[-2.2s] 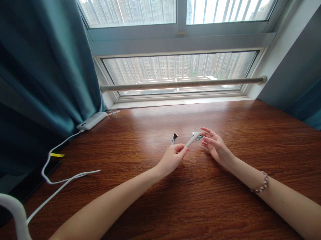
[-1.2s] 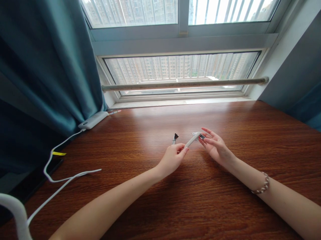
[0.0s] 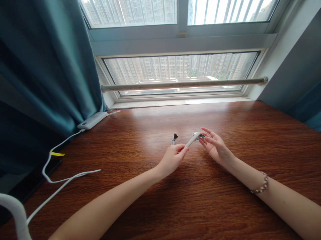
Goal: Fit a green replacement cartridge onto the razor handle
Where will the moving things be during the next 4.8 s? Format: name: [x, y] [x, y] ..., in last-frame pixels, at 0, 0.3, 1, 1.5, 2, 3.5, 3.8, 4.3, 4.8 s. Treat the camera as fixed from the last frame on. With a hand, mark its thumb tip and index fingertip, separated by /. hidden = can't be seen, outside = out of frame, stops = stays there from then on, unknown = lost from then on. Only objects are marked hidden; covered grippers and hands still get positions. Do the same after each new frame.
white toothbrush: [187, 145] [188, 145] [189, 145] [187, 145] [187, 145] [182, 146] [182, 151] [187, 153] [190, 156]
green and black razor cartridge: [202, 137] [202, 137] [202, 137] [202, 136] [201, 136] [195, 150] [195, 152] [195, 155] [198, 162]
left hand: [189, 149]/[191, 153] [190, 149]/[192, 153] [190, 149]/[192, 153] [189, 149]/[191, 153] [189, 148]/[191, 152] [195, 159]/[194, 146] [196, 157]/[196, 148] [194, 156]/[198, 153] [199, 165]/[203, 160]
right hand: [205, 138]/[205, 129] [206, 138]/[205, 129] [205, 138]/[205, 128] [205, 138]/[204, 129] [205, 139]/[205, 128] [197, 159]/[200, 133] [195, 161]/[200, 134] [203, 145]/[195, 143] [199, 146]/[192, 147]

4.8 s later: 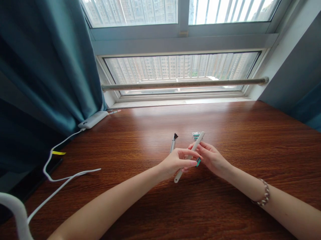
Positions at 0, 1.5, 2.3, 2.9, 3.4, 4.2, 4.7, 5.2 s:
white toothbrush: [190, 156] [184, 150] [188, 136] [179, 144] [179, 145] [178, 145] [176, 145] [180, 146]
green and black razor cartridge: [198, 162] [201, 132] [209, 137] [199, 152] [198, 155] [196, 155] [194, 155] [199, 160]
clear plastic cartridge case: [197, 136] [197, 136] [198, 142] [191, 153] [192, 156] [191, 156] [190, 155] [194, 160]
green and black razor cartridge: hidden hidden [194, 143] [186, 153] [187, 157] [186, 156] [185, 156] [188, 160]
left hand: [199, 165]/[203, 160] [197, 150]/[192, 141] [201, 149]/[196, 134] [194, 163]/[183, 140] [196, 168]/[184, 146] [195, 169]/[184, 148] [194, 168]/[183, 149] [196, 174]/[186, 149]
right hand: [199, 146]/[192, 147] [200, 136]/[201, 130] [212, 146]/[207, 134] [204, 164]/[198, 148] [202, 162]/[197, 150] [202, 163]/[197, 150] [203, 164]/[197, 156] [199, 171]/[193, 155]

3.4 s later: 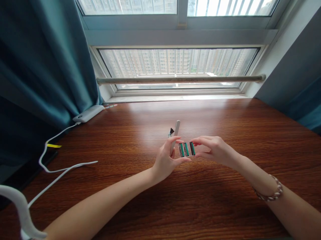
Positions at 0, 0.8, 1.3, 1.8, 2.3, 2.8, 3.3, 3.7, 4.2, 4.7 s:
right hand: [196, 155]/[192, 144] [196, 155]/[191, 143] [196, 157]/[191, 150] [192, 162]/[187, 148] [190, 164]/[183, 149] [190, 163]/[183, 148] [191, 163]/[183, 149] [190, 164]/[184, 149] [189, 161]/[182, 150] [188, 156]/[185, 154]

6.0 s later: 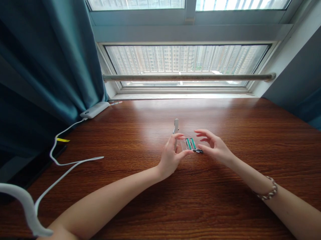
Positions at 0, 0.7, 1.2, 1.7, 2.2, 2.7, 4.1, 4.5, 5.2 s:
white toothbrush: [176, 137] [176, 149] [180, 152] [189, 145] [227, 128] [220, 137] [208, 143] [209, 140] [207, 143]
green and black razor cartridge: [193, 143] [205, 132] [218, 128] stops
clear plastic cartridge case: [189, 144] [201, 132] [214, 128] stops
green and black razor cartridge: [198, 151] [198, 151] [198, 151] [198, 151] [201, 151] hidden [193, 137] [192, 137] [190, 136]
left hand: [191, 152]/[184, 137] [184, 144]/[184, 133] [186, 143]/[186, 145] [190, 138]/[189, 139] [210, 157]/[197, 147] [203, 144]/[201, 147] [194, 145]/[193, 133] [193, 143]/[193, 132] [191, 140]/[192, 132]
right hand: [198, 146]/[194, 134] [203, 138]/[205, 125] [216, 132]/[217, 123] [198, 143]/[197, 142] [222, 132]/[223, 138] [213, 142]/[217, 151] [211, 147]/[208, 145] stops

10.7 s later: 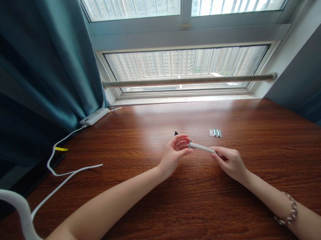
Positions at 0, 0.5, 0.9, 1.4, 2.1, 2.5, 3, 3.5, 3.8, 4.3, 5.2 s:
left hand: [193, 151]/[187, 138] [192, 151]/[188, 137] [194, 152]/[188, 138] [194, 153]/[189, 139] [195, 154]/[192, 143] [194, 151]/[192, 144] [193, 149]/[195, 144] [193, 148]/[195, 144] [192, 148]/[193, 142] [193, 150]/[191, 138] [193, 151]/[187, 136]

